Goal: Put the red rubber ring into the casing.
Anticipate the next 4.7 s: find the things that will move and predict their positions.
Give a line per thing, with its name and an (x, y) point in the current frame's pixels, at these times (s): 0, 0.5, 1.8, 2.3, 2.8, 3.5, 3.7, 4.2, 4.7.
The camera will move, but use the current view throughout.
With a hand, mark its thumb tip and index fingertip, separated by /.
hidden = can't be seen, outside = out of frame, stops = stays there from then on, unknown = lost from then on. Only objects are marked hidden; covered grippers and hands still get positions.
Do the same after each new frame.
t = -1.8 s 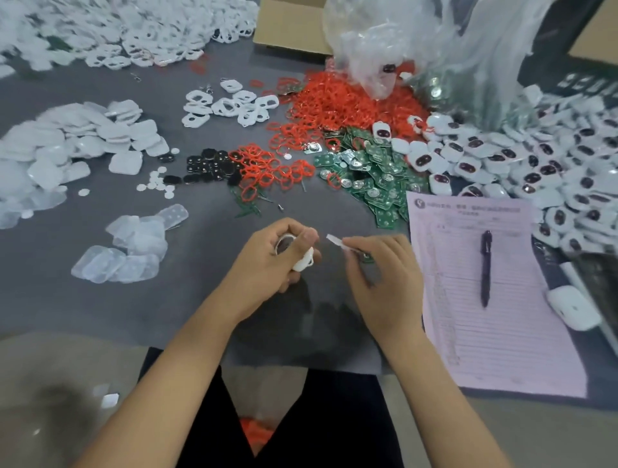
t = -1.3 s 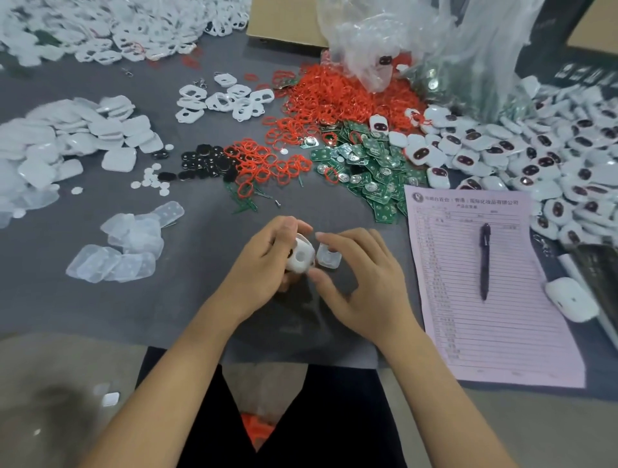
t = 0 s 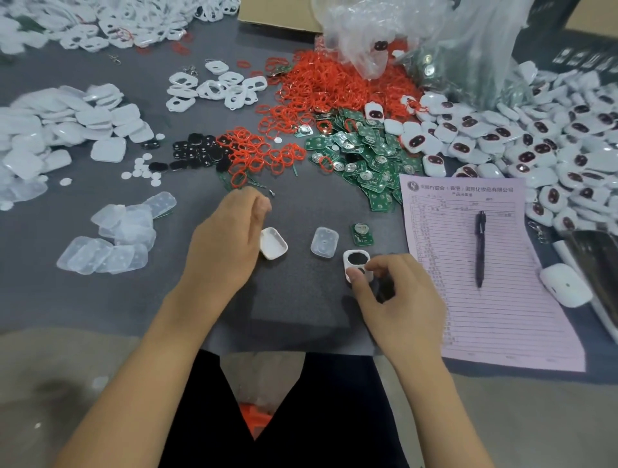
white front casing with two holes: (357, 265) (356, 265) (356, 264) (349, 262) (353, 268) (355, 261) (346, 263) (316, 186) (291, 162)
red rubber ring: hidden hidden hidden (242, 178) (352, 246) (410, 242) (396, 243) (351, 189) (300, 175)
left hand: (261, 201)/(263, 209) (250, 233)/(250, 234) (235, 259)/(235, 238) (246, 184)/(240, 180) (342, 251)/(340, 250) (366, 282)/(345, 246) (346, 251)/(341, 238) (305, 167)/(311, 168) (284, 152)/(282, 166)
right hand: (353, 269)/(366, 271) (355, 270)/(366, 272) (352, 272)/(366, 271) (353, 269)/(368, 248) (371, 263)/(368, 245) (402, 245)/(409, 230) (391, 246)/(397, 239) (359, 189)/(354, 170) (313, 176)/(308, 171)

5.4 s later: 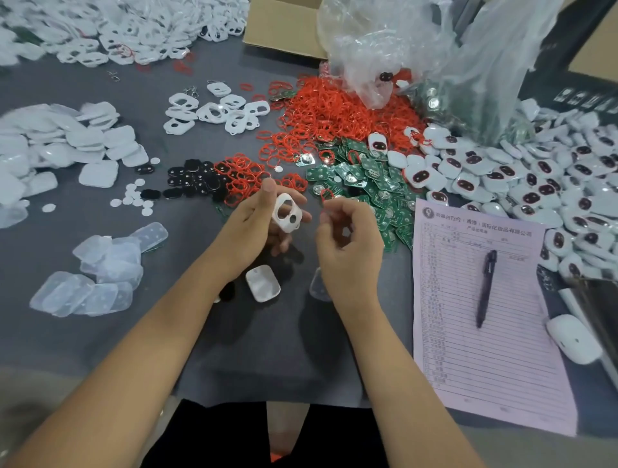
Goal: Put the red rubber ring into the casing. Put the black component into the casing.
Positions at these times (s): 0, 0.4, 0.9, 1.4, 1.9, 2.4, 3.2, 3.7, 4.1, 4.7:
white front casing with two holes: (287, 212) (277, 213) (269, 208) (286, 221) (302, 218) (301, 218) (299, 219) (296, 219) (299, 218) (302, 215)
red rubber ring: (323, 206) (308, 218) (298, 218) (304, 222) (308, 212) (309, 213) (308, 213) (307, 215) (306, 210) (306, 208)
left hand: (272, 176)/(305, 203) (303, 209)/(306, 221) (294, 202)/(299, 219) (282, 185)/(303, 206) (296, 204)/(319, 208) (297, 204)/(318, 216) (294, 206)/(316, 218) (294, 205)/(316, 214) (294, 205)/(315, 217) (293, 204)/(309, 209)
right hand: (325, 218)/(327, 205) (325, 215)/(318, 208) (311, 224)/(310, 200) (304, 228)/(308, 210) (313, 225)/(313, 206) (312, 226)/(313, 207) (309, 228)/(309, 209) (309, 223)/(306, 204) (312, 220)/(314, 201) (318, 217)/(317, 202)

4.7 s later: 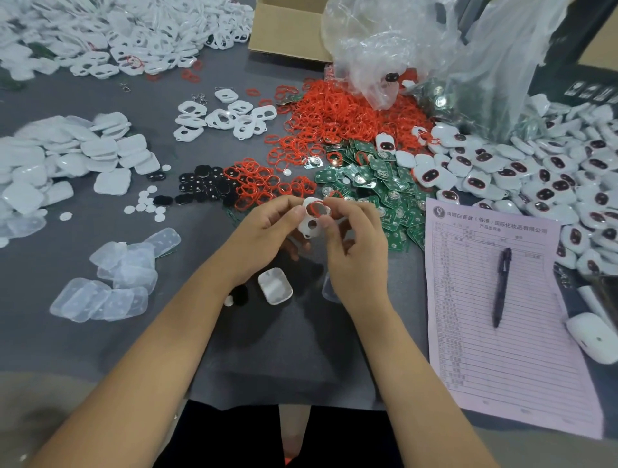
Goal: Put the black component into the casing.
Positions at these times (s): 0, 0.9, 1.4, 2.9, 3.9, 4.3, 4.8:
white front casing with two holes: (313, 217) (313, 224) (313, 230) (314, 226) (316, 223) (314, 221) (316, 227)
left hand: (304, 206)/(320, 211) (306, 211)/(327, 210) (311, 222)/(327, 212) (314, 216)/(333, 210) (311, 223)/(330, 207) (310, 219)/(323, 213) (314, 224)/(322, 196)
right hand: (329, 218)/(327, 203) (328, 225)/(329, 209) (318, 227)/(324, 220) (325, 222)/(322, 219) (330, 223)/(324, 209) (327, 221)/(323, 206) (329, 222)/(319, 205)

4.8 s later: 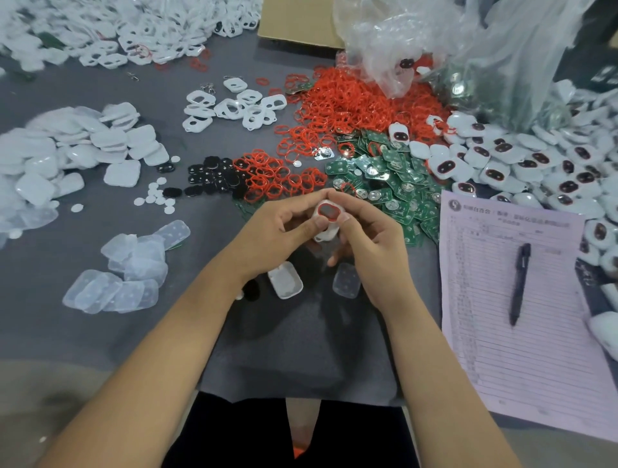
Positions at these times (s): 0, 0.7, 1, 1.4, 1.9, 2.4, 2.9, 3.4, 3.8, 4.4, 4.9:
white front casing with two holes: (327, 220) (323, 220) (326, 221) (325, 220) (323, 221) (327, 223) (318, 220) (330, 225) (333, 232) (339, 234) (324, 204)
red rubber ring: (329, 210) (324, 211) (328, 212) (327, 210) (324, 210) (327, 211) (321, 209) (329, 218) (335, 225) (341, 228) (322, 196)
left hand: (325, 218)/(334, 189) (323, 215)/(334, 197) (321, 213)/(335, 195) (321, 210)/(335, 196) (320, 211)/(331, 204) (324, 215)/(338, 201) (317, 212)/(330, 201) (326, 216)/(335, 204) (326, 216)/(330, 214) (335, 220)/(329, 222) (314, 200)/(322, 189)
right hand: (340, 215)/(330, 197) (337, 216)/(332, 206) (339, 213)/(336, 207) (337, 211)/(333, 202) (334, 210)/(333, 207) (339, 213)/(335, 210) (326, 219)/(327, 207) (339, 208)/(338, 202) (373, 205)/(364, 204) (391, 272)/(387, 262) (345, 280)/(355, 264)

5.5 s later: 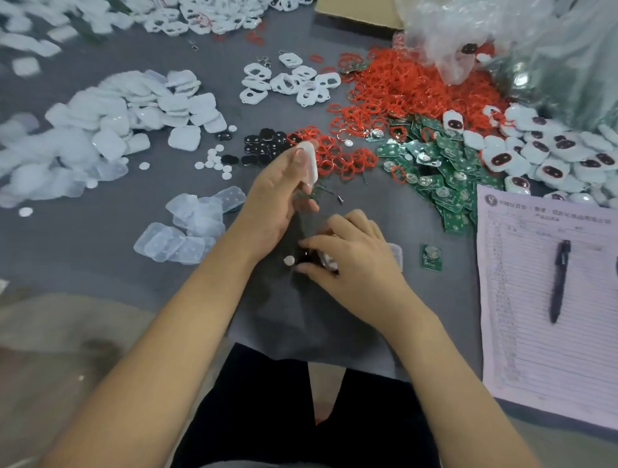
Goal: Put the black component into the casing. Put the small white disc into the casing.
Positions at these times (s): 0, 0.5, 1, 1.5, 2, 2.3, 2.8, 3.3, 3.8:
white front casing with two holes: (307, 164) (287, 190) (299, 196) (302, 198) (301, 199) (304, 198) (318, 203) stops
red rubber ring: (328, 179) (287, 182) (300, 188) (303, 191) (302, 189) (303, 191) (316, 196) hidden hidden
black oval component: (306, 257) (333, 180) (334, 192) (331, 194) (333, 193) (318, 194) (323, 196) (319, 197) (317, 199)
left hand: (305, 151)/(318, 154) (282, 185)/(304, 179) (306, 198)/(320, 182) (308, 199)/(322, 181) (294, 191)/(320, 179) (296, 185)/(317, 188) (311, 206)/(322, 183) stops
right hand: (301, 265)/(306, 245) (338, 187)/(328, 176) (340, 205)/(342, 192) (338, 209)/(336, 194) (337, 200)/(337, 192) (328, 198)/(322, 181) (336, 199)/(335, 195) (333, 199)/(330, 188) (330, 200)/(325, 189)

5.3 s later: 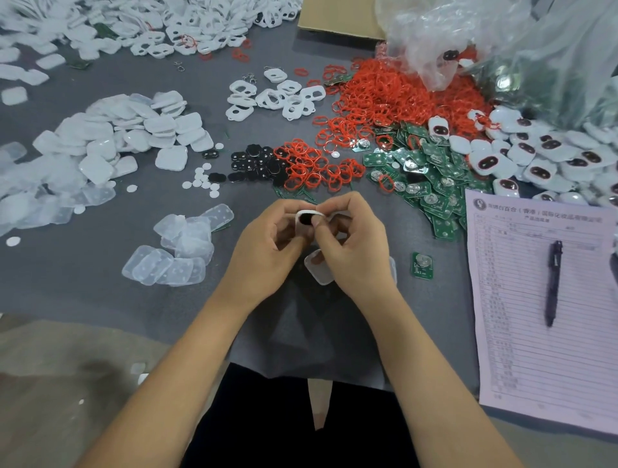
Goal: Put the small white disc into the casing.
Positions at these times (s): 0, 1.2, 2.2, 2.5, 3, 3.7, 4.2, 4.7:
white front casing with two holes: (309, 226) (293, 216) (303, 220) (305, 221) (305, 223) (307, 223) (298, 224) (339, 219)
black oval component: (307, 219) (283, 217) (297, 224) (299, 225) (297, 225) (298, 224) (288, 225) (332, 220)
small white disc: hidden (320, 221) (310, 220) (312, 221) (313, 220) (318, 219) (309, 221) (351, 215)
left hand: (304, 233)/(314, 213) (283, 219)/(298, 207) (300, 231)/(308, 215) (303, 229)/(310, 218) (306, 228)/(309, 219) (307, 225)/(315, 215) (305, 225)/(309, 220) (332, 229)/(341, 208)
right hand: (320, 218)/(320, 214) (321, 218)/(323, 216) (317, 220)/(314, 214) (318, 221)/(316, 220) (320, 223)/(311, 209) (322, 222)/(315, 211) (315, 224)/(307, 209) (357, 214)/(345, 201)

